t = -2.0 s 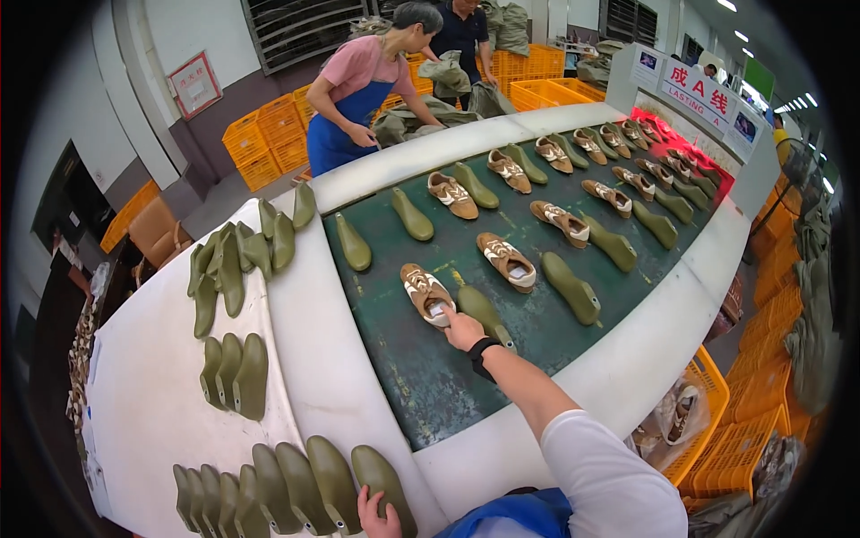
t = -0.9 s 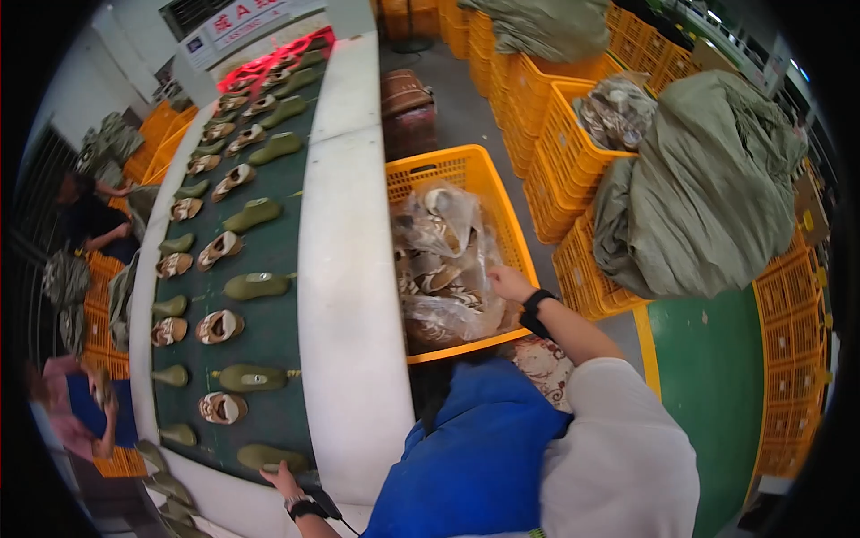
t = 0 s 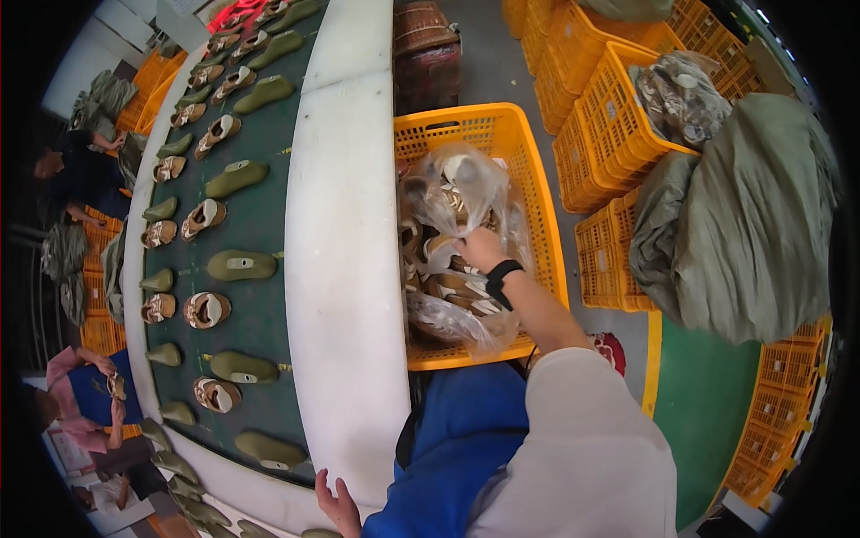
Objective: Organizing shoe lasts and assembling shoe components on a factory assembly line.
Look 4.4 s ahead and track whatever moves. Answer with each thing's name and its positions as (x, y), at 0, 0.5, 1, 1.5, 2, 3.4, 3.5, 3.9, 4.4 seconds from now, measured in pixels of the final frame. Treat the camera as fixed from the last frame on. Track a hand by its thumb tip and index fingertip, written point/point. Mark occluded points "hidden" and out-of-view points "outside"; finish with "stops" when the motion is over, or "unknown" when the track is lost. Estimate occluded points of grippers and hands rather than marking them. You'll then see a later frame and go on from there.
brown and white sneaker upper: (445, 253) (379, 445) (288, 531) (336, 460) (334, 460) outside outside (238, 484) (218, 452)
green plastic shoe last: (334, 537) (334, 537) (334, 537) (334, 537) (333, 516) (301, 506) (306, 505) (324, 504) (321, 506)
green plastic shoe last: outside outside outside outside (341, 536) outside outside (326, 530) (325, 529)
left hand: (337, 484)/(321, 473) (377, 475)/(333, 465) (318, 518)/(310, 492) outside (362, 530)/(347, 532) (350, 509)/(329, 507) (349, 510)/(329, 509) (359, 504)/(342, 505) (361, 507)/(344, 506)
right hand: (457, 242)/(462, 241) (429, 358)/(428, 366) (372, 507)/(342, 503) (396, 444)/(385, 430) (398, 448)/(388, 439) (360, 525)/(353, 509) (344, 526)/(337, 511) (269, 477)/(265, 466) (251, 443)/(244, 443)

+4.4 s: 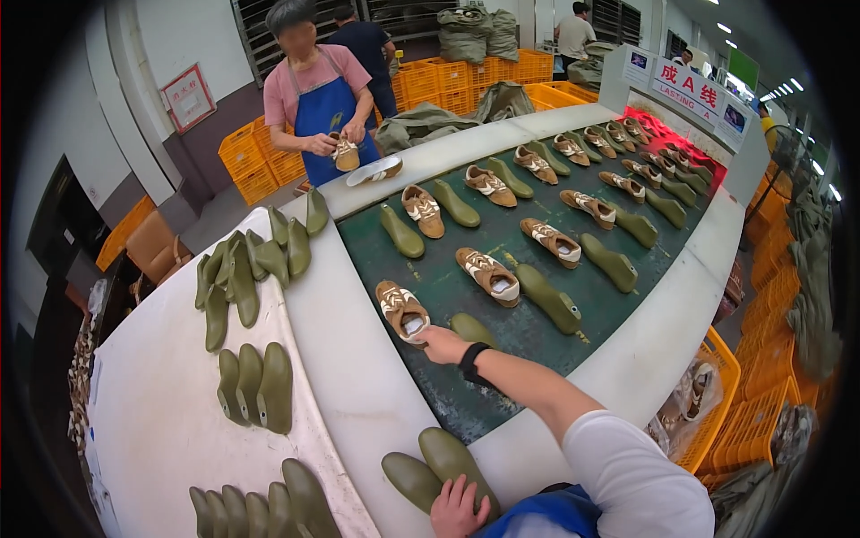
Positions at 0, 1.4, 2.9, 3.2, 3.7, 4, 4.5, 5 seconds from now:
brown and white sneaker upper: (403, 313) (425, 296) stops
green plastic shoe last: (454, 464) (449, 472) (434, 479) (431, 477) (428, 474) (428, 471) (429, 466) (433, 465)
green plastic shoe last: (414, 482) (410, 486) (414, 484) (427, 476) (424, 475) (425, 473) stops
green plastic shoe last: (308, 498) (302, 498) (394, 512) stops
green plastic shoe last: (281, 512) (281, 512) (293, 509) (360, 500) (354, 493) stops
green plastic shoe last: (258, 516) (258, 516) (271, 513) (332, 510) stops
green plastic shoe last: (236, 512) (236, 512) (236, 512) (236, 512) (240, 518) (283, 521) (308, 522) (308, 522)
green plastic shoe last: (218, 515) (218, 515) (218, 515) (218, 515) (219, 514) (255, 514) (281, 516) (281, 516)
green plastic shoe last: (202, 512) (202, 512) (202, 512) (202, 512) (202, 512) (202, 512) (209, 510) (257, 512)
left hand: (484, 498)/(473, 485) (303, 508)/(277, 492) outside (362, 537)/(333, 517) outside outside (215, 531)/(196, 521) (282, 534)/(267, 523)
right hand: (427, 350)/(416, 339) (431, 535)/(412, 516) (435, 513)/(423, 497) (442, 505)/(432, 487) (439, 509)/(430, 491) unknown

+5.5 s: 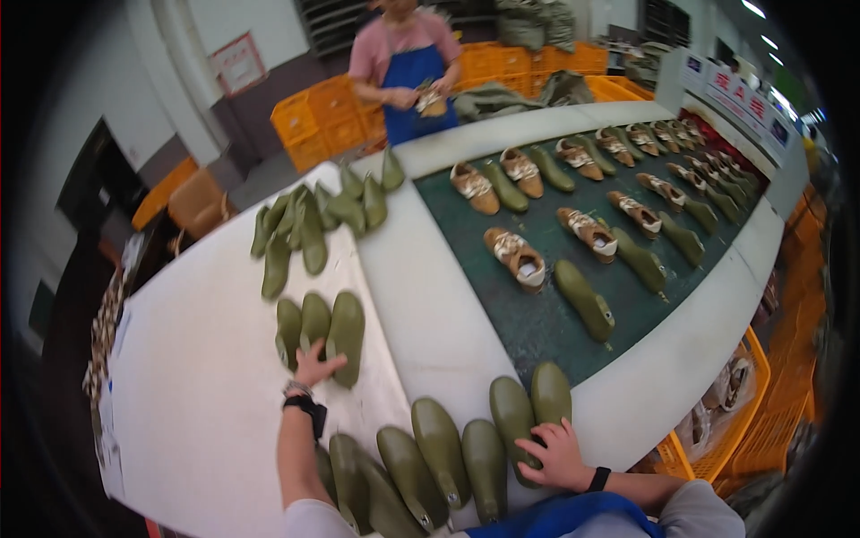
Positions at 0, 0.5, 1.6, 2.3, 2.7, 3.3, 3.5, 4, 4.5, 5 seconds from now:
green plastic shoe last: (551, 398) (553, 394) (550, 395) (524, 364) (516, 334) (590, 337) stops
green plastic shoe last: (345, 336) (413, 368) (411, 360) stops
green plastic shoe last: (314, 324) (385, 340) (388, 331) stops
green plastic shoe last: (289, 332) (289, 332) (359, 350) (351, 352) stops
clear plastic bag of shoe uppers: (718, 397) (718, 397) (718, 397) (718, 397) (718, 397) (710, 406) (707, 405) (715, 400) (733, 388) (728, 397)
left hand: (343, 362)/(315, 344) (400, 394)/(377, 387) (370, 412)/(351, 377) (511, 529)/(504, 499) outside/(495, 524) (669, 465)/(682, 435) (688, 444)/(700, 416) (666, 460)/(668, 428) (674, 451)/(679, 419) (703, 429)/(702, 407)
right hand: (523, 465)/(521, 444) (513, 464)/(512, 442) (504, 448)/(509, 427) (533, 387)/(535, 359) (532, 365)/(518, 348) (679, 455)/(679, 451) (683, 440)/(678, 443) (723, 374)/(732, 363) (731, 375)/(726, 380) (708, 371)/(699, 387)

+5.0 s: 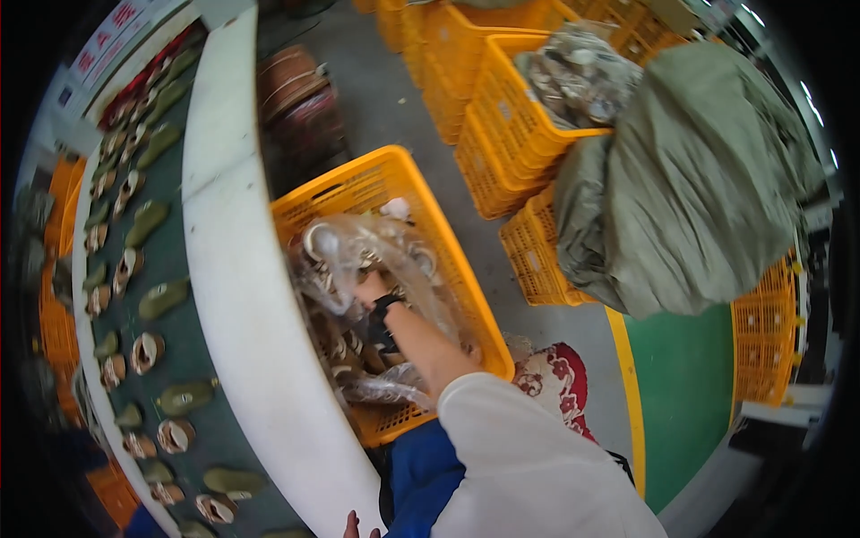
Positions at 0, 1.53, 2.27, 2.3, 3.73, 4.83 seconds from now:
brown and white sneaker upper: hidden (383, 359) outside outside outside outside
left hand: (376, 527)/(350, 509) (361, 526)/(331, 511) outside outside outside outside
right hand: (340, 282)/(364, 276) (421, 350)/(414, 320) outside outside outside outside

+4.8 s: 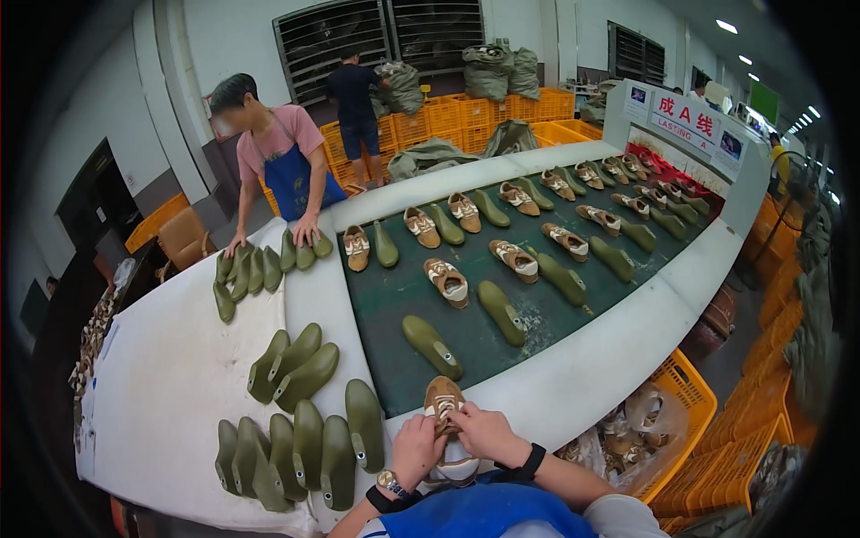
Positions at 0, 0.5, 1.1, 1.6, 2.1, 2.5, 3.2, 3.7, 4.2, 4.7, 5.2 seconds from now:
brown and white sneaker upper: (447, 420) (451, 425) (444, 403) (412, 409) (399, 417) (396, 415) (373, 309) (390, 307) stops
brown and white sneaker upper: (434, 448) (434, 448) (434, 448) (434, 448) (434, 448) (434, 448) (434, 448) (434, 448) (415, 436) (427, 426) (447, 407)
green plastic shoe last: (431, 346) (431, 346) (431, 346) (431, 346) (431, 346) (431, 346) (431, 346) (428, 329) (433, 337) (459, 351) (459, 351)
left hand: (442, 438)/(436, 421) (457, 442)/(448, 418) (458, 461)/(449, 431) (422, 457)/(400, 435) (423, 461)/(401, 440) (417, 457)/(396, 436) (383, 334)/(374, 323) (373, 352)/(372, 333) (392, 471)/(393, 450) (432, 472)/(425, 459) (444, 440)/(443, 410)
right hand: (461, 433)/(452, 415) (463, 426)/(462, 413) (460, 415)/(460, 389) outside outside outside (533, 451)/(527, 446) (463, 367)/(453, 348) (434, 373)/(427, 364) (434, 440)/(441, 415) (469, 423)/(471, 418)

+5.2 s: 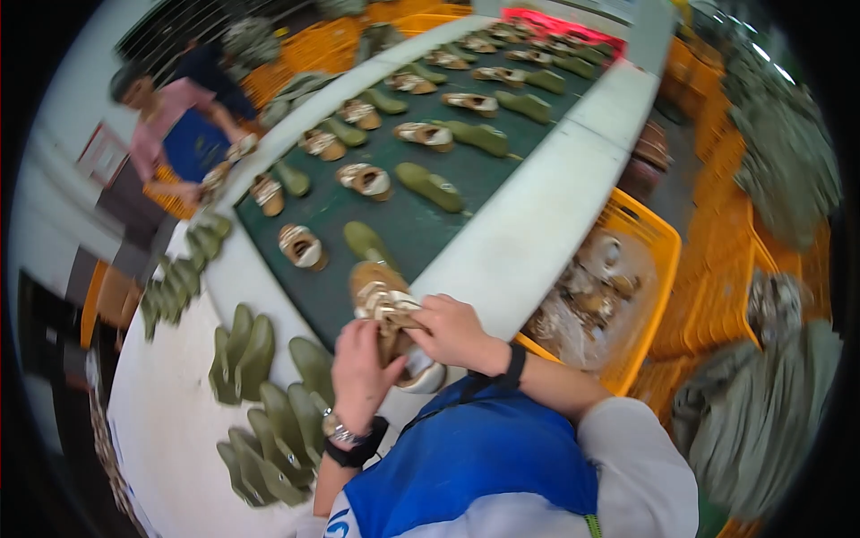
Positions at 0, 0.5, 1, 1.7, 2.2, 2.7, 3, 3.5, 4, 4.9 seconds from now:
brown and white sneaker upper: (394, 320) (394, 324) (384, 343) (387, 347) (396, 346) (400, 347) (399, 349) (362, 307) (388, 341) (392, 346)
left hand: (399, 357)/(380, 326) (382, 358)/(368, 344) (393, 348)/(381, 333) (398, 347)/(384, 327) (399, 347)/(398, 342) (399, 348)/(402, 335) (391, 348)/(393, 335) (367, 334)/(360, 316) (395, 349)/(378, 313) (395, 376)/(392, 369)
right hand: (416, 329)/(417, 322) (421, 339)/(408, 326) (406, 350)/(397, 332) (399, 336)/(395, 335) (402, 323)/(397, 331) (410, 311)/(402, 322) (409, 309)/(401, 313) (386, 360)/(379, 351) (404, 349)/(391, 338) (413, 341)/(397, 325)

